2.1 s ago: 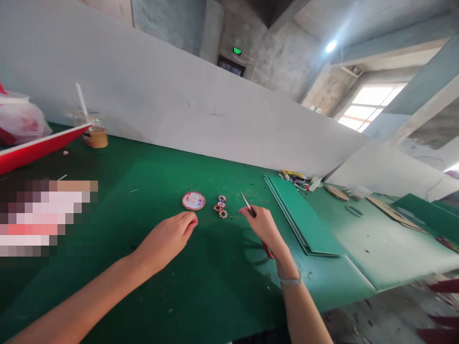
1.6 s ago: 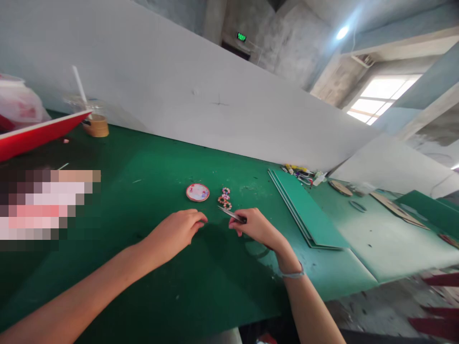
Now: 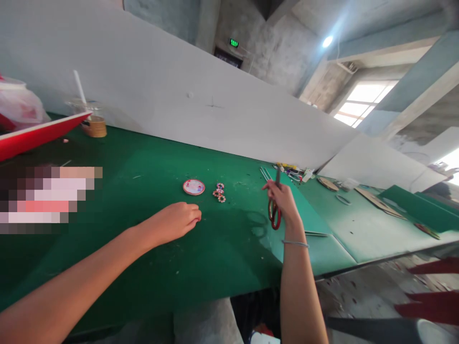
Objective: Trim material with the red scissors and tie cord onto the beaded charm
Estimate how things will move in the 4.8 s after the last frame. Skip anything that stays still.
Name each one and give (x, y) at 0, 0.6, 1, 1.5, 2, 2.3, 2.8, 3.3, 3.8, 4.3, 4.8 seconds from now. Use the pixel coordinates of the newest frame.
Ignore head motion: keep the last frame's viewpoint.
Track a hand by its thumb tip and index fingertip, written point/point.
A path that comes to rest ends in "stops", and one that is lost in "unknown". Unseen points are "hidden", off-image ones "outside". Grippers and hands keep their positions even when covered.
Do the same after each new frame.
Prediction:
red-handled scissors: (276, 197) (226, 195) (233, 191) (221, 192) (218, 195) (212, 200) (234, 199) (241, 200) (231, 203) stops
left hand: (197, 218)/(197, 226) (199, 226)/(199, 232) (199, 226)/(199, 231) (199, 227)/(199, 231) (199, 227)/(200, 230) (198, 227)/(200, 230) (199, 221)/(197, 223) (200, 223)/(199, 231) (202, 226)/(203, 231) (203, 230)/(210, 234) (204, 231)/(207, 235)
right hand: (267, 179)/(264, 190) (219, 160)/(216, 180) (225, 160)/(222, 179) (207, 162)/(207, 183) (207, 161)/(207, 181) (198, 168)/(200, 188) (232, 170)/(226, 187) (232, 170)/(228, 190) (219, 174)/(219, 194) (219, 176)/(219, 196) (216, 177)/(216, 197)

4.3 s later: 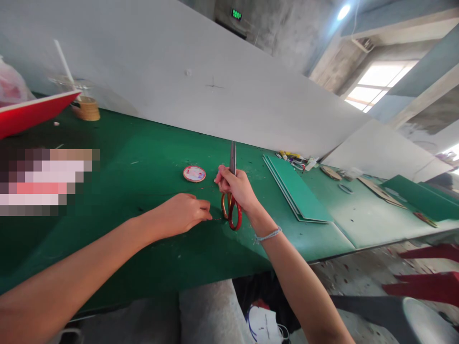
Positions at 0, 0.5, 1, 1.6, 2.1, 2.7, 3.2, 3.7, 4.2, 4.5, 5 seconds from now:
red-handled scissors: (232, 191) (230, 190) (231, 191) (234, 187) (223, 193) (238, 185) (227, 188) (223, 188) (239, 191) (243, 192) (225, 192)
right hand: (220, 161)/(219, 182) (216, 161)/(216, 183) (218, 160)/(217, 182) (223, 154)/(220, 177) (211, 159)/(210, 182) (228, 151)/(223, 175) (215, 152)/(214, 176) (207, 157)/(207, 179) (230, 160)/(230, 180) (235, 161)/(235, 181) (215, 157)/(215, 180)

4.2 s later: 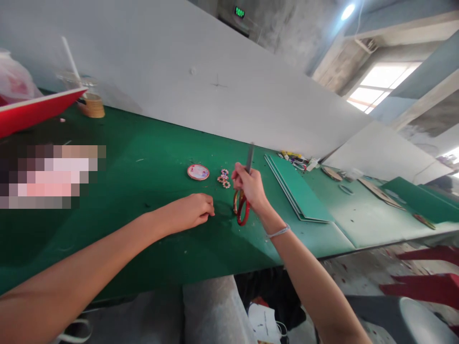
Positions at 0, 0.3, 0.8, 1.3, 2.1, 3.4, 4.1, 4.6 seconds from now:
red-handled scissors: (244, 189) (247, 190) (230, 190) (261, 190) (255, 184) (220, 189) (256, 192) (253, 190)
left hand: (207, 213)/(214, 219) (207, 216)/(211, 220) (212, 215)/(210, 219) (208, 216)/(211, 221) (200, 212)/(203, 218) (200, 212)/(202, 218) (198, 210)/(202, 217) (189, 208)/(194, 216)
right hand: (235, 159)/(234, 178) (241, 159)/(240, 179) (221, 156)/(220, 177) (252, 165)/(251, 180) (250, 150)/(247, 171) (210, 157)/(211, 177) (251, 163)/(251, 180) (246, 161)/(247, 178)

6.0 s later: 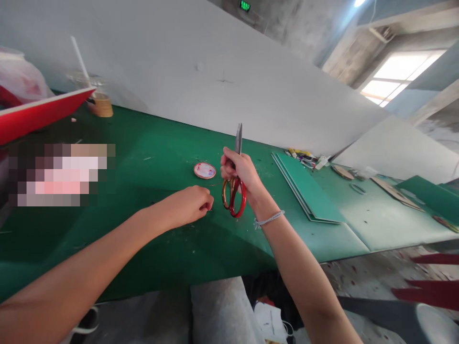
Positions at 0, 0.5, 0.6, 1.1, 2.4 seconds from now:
red-handled scissors: (236, 177) (232, 181) (235, 172) (228, 182) (252, 195)
right hand: (222, 144)/(224, 165) (217, 147)/(219, 167) (219, 145)/(221, 165) (217, 149)/(218, 167) (241, 165)/(243, 183)

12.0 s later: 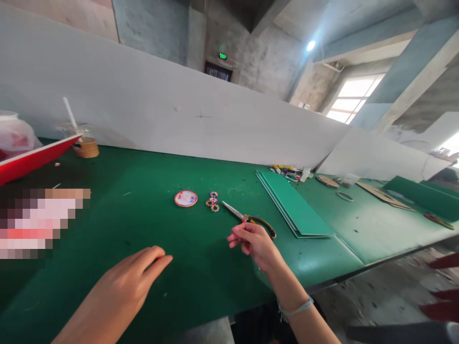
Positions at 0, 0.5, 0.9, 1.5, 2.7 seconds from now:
left hand: (139, 275)/(172, 262) (149, 259)/(160, 258) (185, 248)/(195, 242) (178, 248)/(199, 243) (178, 257)/(198, 252)
right hand: (232, 228)/(234, 233) (228, 230)/(229, 236) (231, 227)/(232, 234) (228, 230)/(233, 237) (240, 214)/(239, 208)

